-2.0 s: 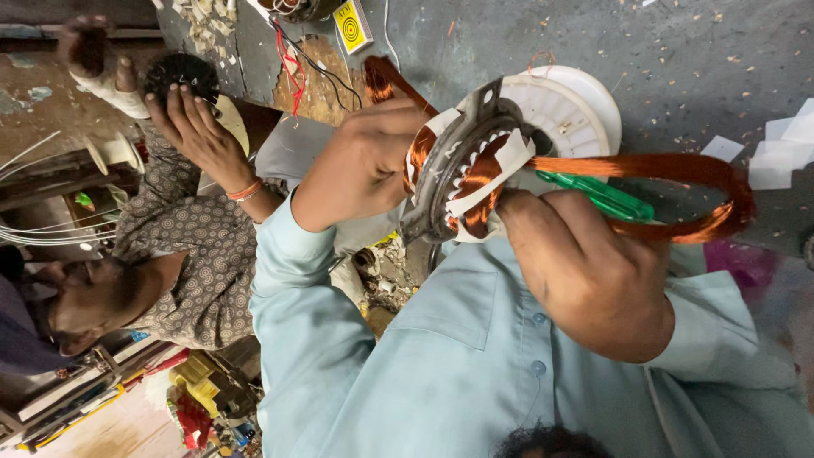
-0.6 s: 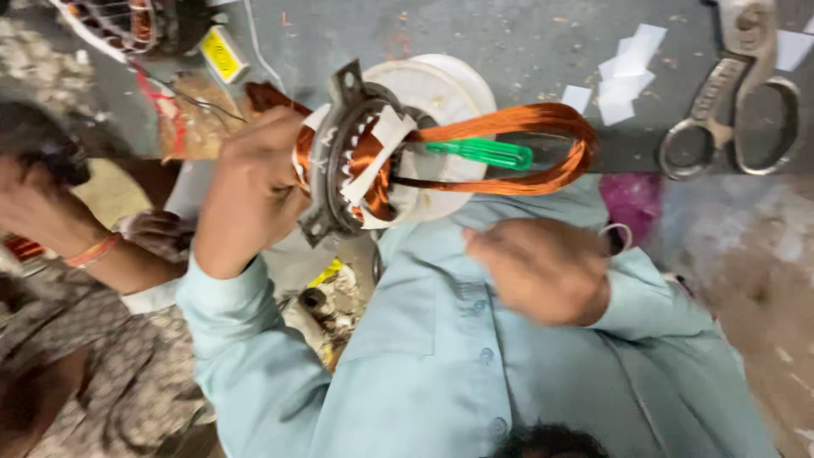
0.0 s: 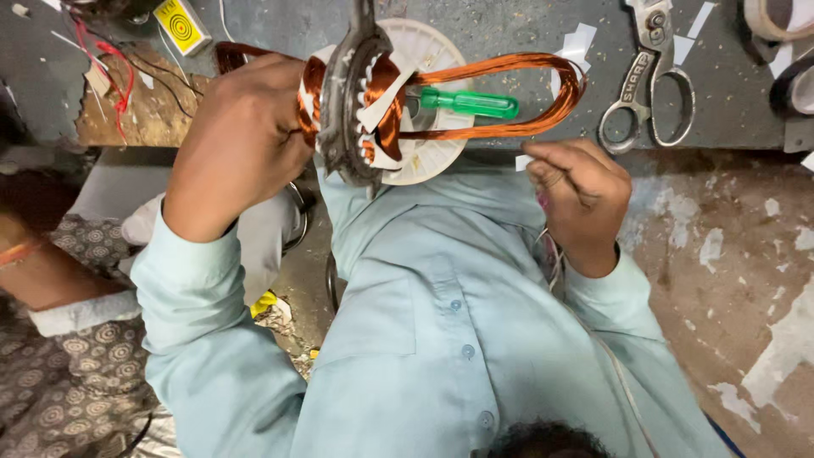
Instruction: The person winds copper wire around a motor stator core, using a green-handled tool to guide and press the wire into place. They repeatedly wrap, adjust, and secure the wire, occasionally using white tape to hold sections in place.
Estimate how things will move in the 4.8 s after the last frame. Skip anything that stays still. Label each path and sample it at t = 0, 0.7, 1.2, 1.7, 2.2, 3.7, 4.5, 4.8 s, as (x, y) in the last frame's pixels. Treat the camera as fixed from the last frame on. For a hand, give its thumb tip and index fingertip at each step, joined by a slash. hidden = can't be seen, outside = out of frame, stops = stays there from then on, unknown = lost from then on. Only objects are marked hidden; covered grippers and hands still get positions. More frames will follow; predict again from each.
motor stator core with copper windings: (354, 104) (369, 103) (375, 118) (393, 135) (395, 135) (431, 88) (431, 88) (441, 86)
looped copper wire coil: (515, 95) (530, 89) (550, 107) (560, 106) (568, 97) (526, 100) (661, 104) (670, 121)
small white insulation paper piece: (524, 163) (493, 196) hidden hidden hidden hidden hidden hidden
left hand: (308, 128)/(313, 118) (306, 126)/(313, 117) (316, 149)/(334, 128) (337, 156)/(360, 133) (333, 164)/(360, 133) (311, 76)/(312, 47) (330, 49)/(341, 32) (364, 70)/(365, 53)
right hand: (532, 161)/(533, 148) (494, 187)/(499, 174) (447, 156)/(447, 129) (455, 166)/(455, 143) (453, 147)/(446, 142) (546, 100)/(552, 59) (808, 105)/(799, 110) (805, 121)/(800, 114)

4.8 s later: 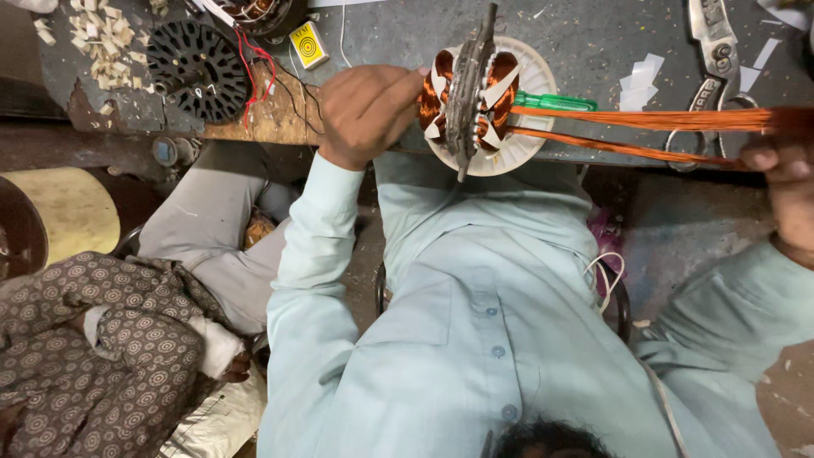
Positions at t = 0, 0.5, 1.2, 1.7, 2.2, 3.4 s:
motor stator core with copper windings: (471, 97) (465, 101) (467, 113) (459, 110) (463, 115) (463, 117)
looped copper wire coil: (661, 130) (626, 121) (676, 163) (652, 178) (636, 190) (634, 188)
left hand: (412, 94)/(416, 75) (423, 102)/(429, 93) (432, 104)/(441, 95) (432, 100)/(424, 91) (433, 109)/(423, 95) (439, 114)/(432, 96)

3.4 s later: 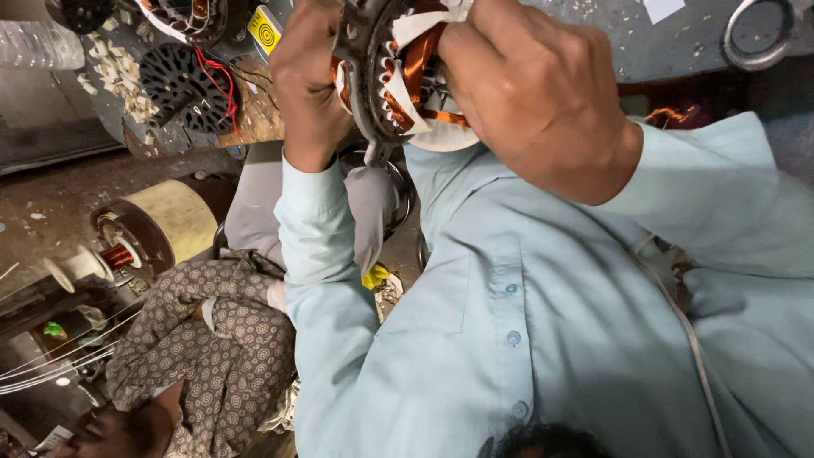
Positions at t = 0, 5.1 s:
motor stator core with copper windings: (388, 70) (370, 58)
looped copper wire coil: (661, 108) (438, 76)
right hand: (466, 60)/(473, 67) (471, 36)/(415, 26)

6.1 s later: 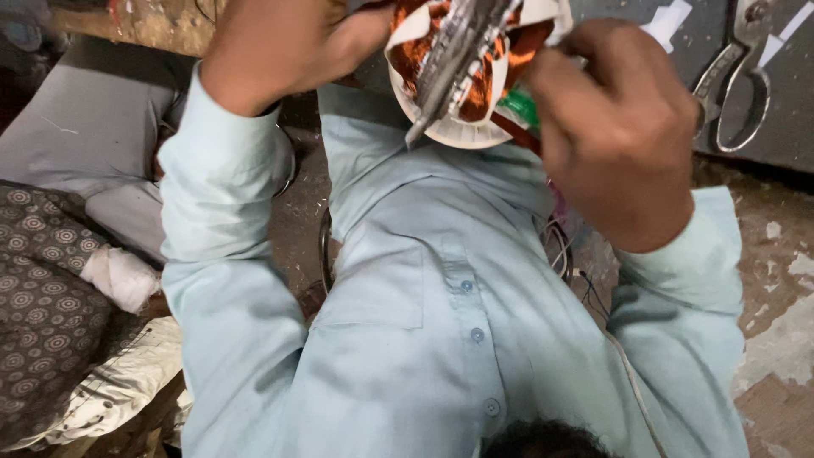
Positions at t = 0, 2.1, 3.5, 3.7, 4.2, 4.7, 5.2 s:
motor stator core with copper windings: (462, 57) (475, 38) stops
looped copper wire coil: (519, 108) (564, 131) (602, 190) (628, 210) (641, 206) (600, 153) (574, 252)
left hand: (374, 21)/(381, 14) outside (598, 155)/(649, 111) (588, 157)/(624, 133) (592, 152)/(628, 133) (661, 221)/(685, 219) (500, 242)/(501, 235)
right hand: (568, 97)/(545, 77) (590, 107)/(587, 58) (648, 163)/(656, 152) (671, 201)/(677, 196) (715, 257)/(680, 249) (628, 299)/(612, 201) (656, 283)/(648, 240)

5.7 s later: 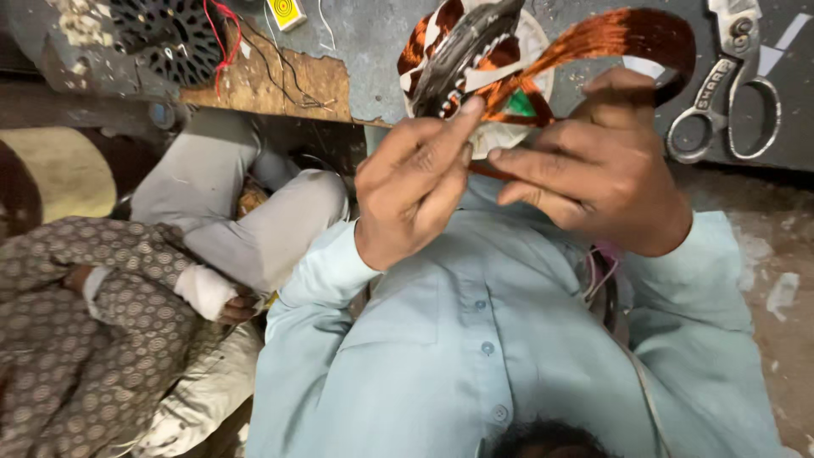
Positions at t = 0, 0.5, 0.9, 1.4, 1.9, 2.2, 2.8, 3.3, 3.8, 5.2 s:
motor stator core with copper windings: (460, 61) (460, 61) (460, 61) (481, 69) (488, 85) (497, 87) (497, 90) (492, 79) (485, 83) (489, 61)
looped copper wire coil: (610, 57) (631, 79) (628, 97) (640, 94) (645, 97) (650, 100) (631, 108) (642, 87) (643, 85) (638, 81)
left hand: (457, 154)/(472, 114) (481, 179)/(493, 121) (402, 21)/(407, 20) (460, 86)/(452, 76) (460, 100)/(460, 82) (465, 91)/(453, 77) (444, 78)/(464, 70) (447, 78)/(463, 70) (423, 82)/(448, 71) (402, 157)/(390, 135)
right hand: (506, 190)/(510, 163) (531, 185)/(531, 157) (525, 143)/(528, 131) (526, 119)/(528, 124) (526, 127)/(537, 130) (529, 128)/(541, 125) (529, 125)/(539, 103) (543, 114)/(551, 99) (544, 104)/(551, 87) (612, 132)/(660, 92)

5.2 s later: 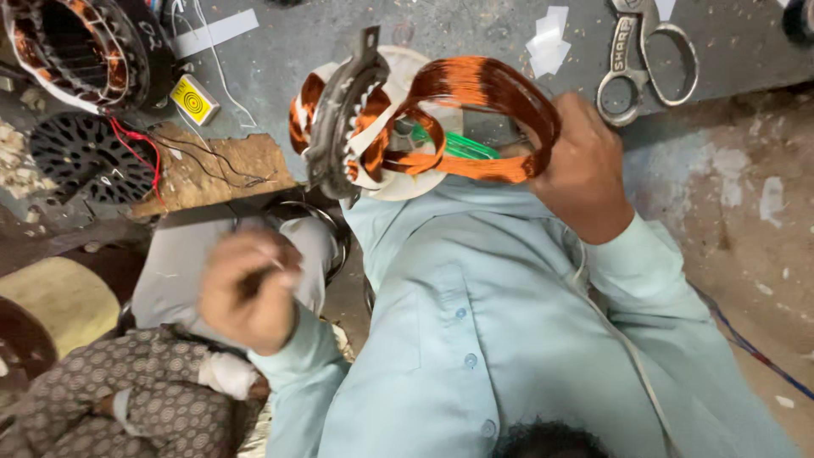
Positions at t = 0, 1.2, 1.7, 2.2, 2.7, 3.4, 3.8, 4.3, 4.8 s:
motor stator core with copper windings: (343, 121) (343, 121) (343, 121) (376, 144) (382, 149) (395, 149) (385, 133) (383, 89) (378, 70)
looped copper wire coil: (477, 117) (477, 117) (477, 117) (510, 122) (521, 123) (517, 119) (514, 120) (478, 97) (478, 140)
small white insulation paper piece: hidden (422, 224) (416, 202) hidden hidden hidden hidden hidden hidden
left hand: (293, 261)/(272, 249) (415, 239)/(411, 211) (273, 208)/(272, 197) (335, 149)/(342, 138) (334, 153)/(351, 138) (316, 164)/(346, 143) (329, 153)/(340, 138) (336, 121)/(359, 102) (316, 98)/(319, 56)
right hand: (497, 143)/(524, 95) (431, 232)/(431, 210) (434, 214)/(428, 194) (422, 170)/(428, 155) (431, 161)/(438, 174) (432, 176)/(436, 176) (427, 201)/(424, 186) (476, 128)/(471, 71) (510, 190)/(481, 108)

